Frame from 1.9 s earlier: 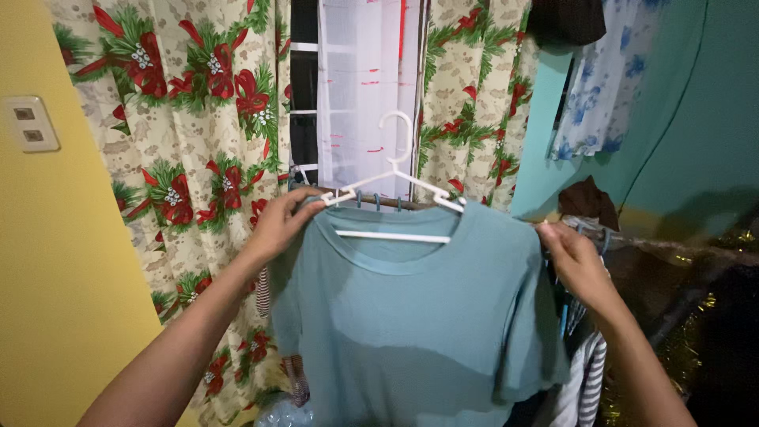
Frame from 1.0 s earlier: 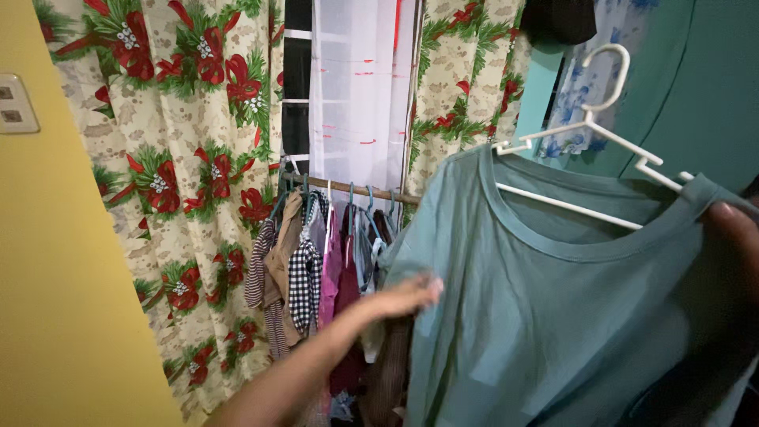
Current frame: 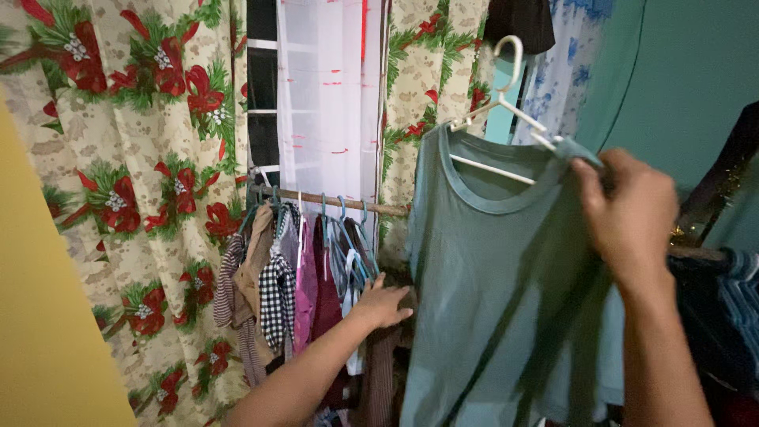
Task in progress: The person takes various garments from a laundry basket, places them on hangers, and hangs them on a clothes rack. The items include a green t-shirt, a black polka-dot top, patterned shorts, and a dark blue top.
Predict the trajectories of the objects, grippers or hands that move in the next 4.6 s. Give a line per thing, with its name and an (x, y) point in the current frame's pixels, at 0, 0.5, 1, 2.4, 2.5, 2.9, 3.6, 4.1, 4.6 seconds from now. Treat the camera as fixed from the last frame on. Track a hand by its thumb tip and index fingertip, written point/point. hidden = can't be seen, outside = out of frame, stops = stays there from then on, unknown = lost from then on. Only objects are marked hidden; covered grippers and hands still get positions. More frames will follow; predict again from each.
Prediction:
green t-shirt: (504, 297) (423, 328) (396, 336) (383, 354) (383, 355) (365, 354) (374, 318) stops
white plastic hanger: (500, 104) (443, 206) (396, 226) (375, 226) (375, 227) (372, 229) (379, 223) stops
left hand: (410, 314)/(405, 287) (388, 309)/(380, 283) (382, 304)/(380, 280) (369, 299)/(373, 275) (369, 302)/(371, 275) (368, 294)/(369, 269) outside/(429, 415) outside outside
right hand: (578, 166)/(598, 178) (478, 274)/(489, 283) (425, 275)/(436, 286) (382, 271)/(395, 274) (380, 271)/(396, 274) (382, 267)/(395, 273) outside outside outside

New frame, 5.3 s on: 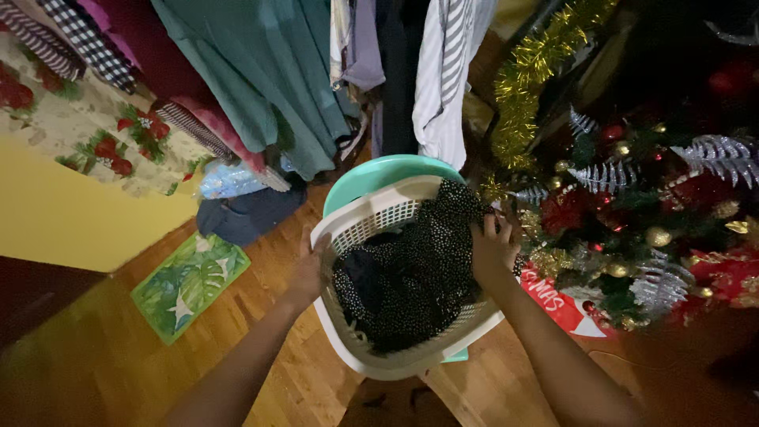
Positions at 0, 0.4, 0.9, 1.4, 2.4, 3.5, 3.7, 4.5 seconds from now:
black polka-dot top: (421, 263) (455, 248) (387, 258) (111, 258) hidden outside outside outside
left hand: (329, 254)/(328, 234) (343, 273)/(332, 234) (405, 285)/(389, 224) (343, 146)/(355, 136) outside outside (269, 5)/outside (309, 10)/(329, 9)
right hand: (481, 248)/(472, 224) (432, 278)/(436, 250) (375, 233)/(388, 209) (326, 63)/(364, 28) (177, 105)/(195, 45) outside outside (240, 48)/outside

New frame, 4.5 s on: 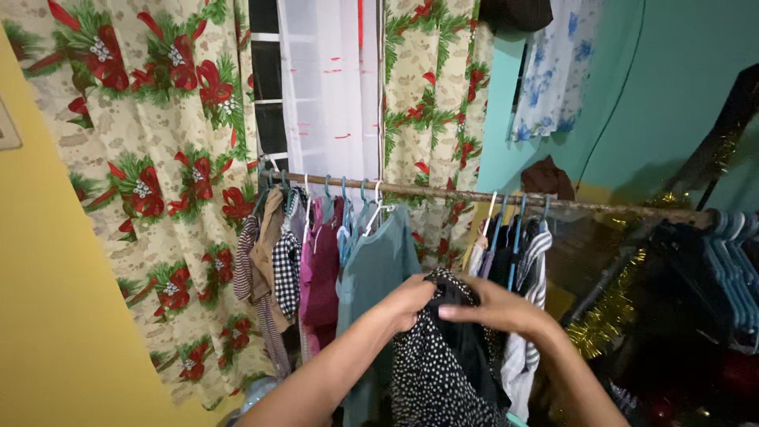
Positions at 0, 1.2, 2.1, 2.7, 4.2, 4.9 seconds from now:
black polka-dot top: (441, 356) (420, 343) (454, 356) (415, 350) (435, 318) (395, 345)
left hand: (444, 290)/(454, 291) (400, 263)/(416, 269) (461, 277)/(485, 294) (367, 273)/(384, 281) (373, 396)/(381, 387) (394, 259)/(391, 230)
right hand: (447, 314)/(447, 284) (466, 364)/(471, 360) (426, 318)/(414, 311) (435, 317)/(424, 309) (450, 260)/(453, 246) (461, 389)/(469, 395)

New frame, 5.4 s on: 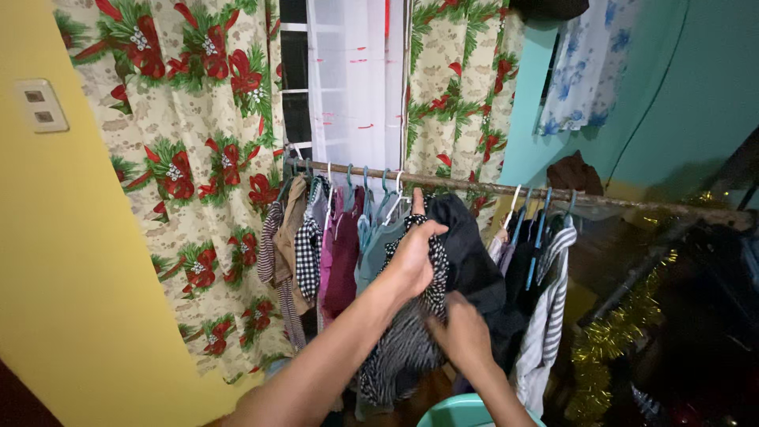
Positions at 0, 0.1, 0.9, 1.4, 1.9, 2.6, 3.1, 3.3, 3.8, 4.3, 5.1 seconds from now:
black polka-dot top: (436, 297) (427, 309) (450, 310) (442, 349) (426, 327) (429, 322) (437, 312) (438, 302) (429, 300) (408, 292) (455, 305)
left hand: (442, 228)/(421, 191) (438, 231)/(414, 192) (421, 375)/(379, 319) (408, 329)/(410, 304) (447, 364)/(450, 355) (399, 240)/(398, 228) (388, 229)/(381, 221) (378, 192)/(384, 189) (361, 228)/(358, 220) (359, 172)/(356, 152) (467, 208)/(458, 196)
right hand: (425, 316)/(447, 299) (456, 294)/(461, 291) (486, 241)/(473, 235) (445, 278)/(454, 268) (459, 229)/(446, 212) (475, 249)/(455, 200) (505, 234)/(505, 223) (518, 206)/(501, 193) (494, 200)/(483, 178) (456, 196)/(468, 198) (510, 215)/(508, 203)

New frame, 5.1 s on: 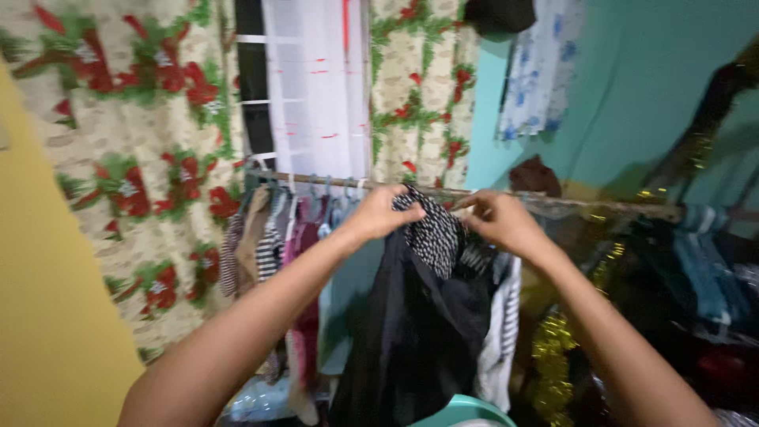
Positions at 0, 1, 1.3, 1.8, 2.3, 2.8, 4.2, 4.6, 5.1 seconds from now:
black polka-dot top: (415, 308) (512, 325) (516, 324) (522, 321) (511, 324) (468, 328) (350, 327) (367, 319) (387, 323)
black plastic hanger: hidden (654, 238) (647, 237) (650, 239) (655, 232) (577, 217) (415, 226) (420, 193) (401, 192)
left hand: (423, 214)/(415, 203) (537, 254)/(516, 241) (535, 251)/(512, 234) (532, 253)/(511, 237) (513, 253)/(501, 235) (446, 263)/(449, 239) (363, 259)/(368, 225) (372, 219)/(360, 212) (362, 222)/(350, 214)
right hand: (463, 219)/(462, 208) (669, 257)/(674, 254) (661, 263)/(667, 261) (656, 266)/(674, 258) (655, 239)/(667, 237) (622, 237)/(620, 235) (471, 253)/(481, 250) (478, 277)/(492, 275) (455, 301)/(443, 308)

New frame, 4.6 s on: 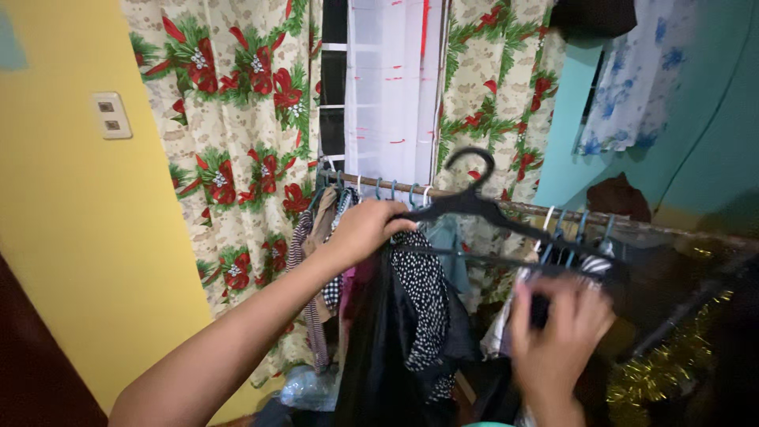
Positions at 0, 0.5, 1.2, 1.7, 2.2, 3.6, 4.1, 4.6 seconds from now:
black polka-dot top: (401, 326) (422, 334) (435, 337) (441, 349) (442, 354) (435, 341) (407, 349) (415, 337)
black plastic hanger: (467, 204) (448, 201) (385, 236) (377, 248) (383, 237) (382, 251) (398, 258) (421, 233)
left hand: (416, 227)/(404, 218) (404, 228)/(394, 220) (349, 259)/(344, 254) (345, 282)/(335, 278) (351, 285)/(346, 282) (362, 270)/(356, 265) (380, 276)/(375, 269) (361, 239)/(352, 243)
right hand: (523, 300)/(539, 299) (498, 321)/(484, 326) (542, 274)/(530, 266) (537, 259)/(521, 258) (559, 229)/(522, 250) (523, 246)/(516, 251) (486, 268)/(503, 256) (480, 265)/(486, 260)

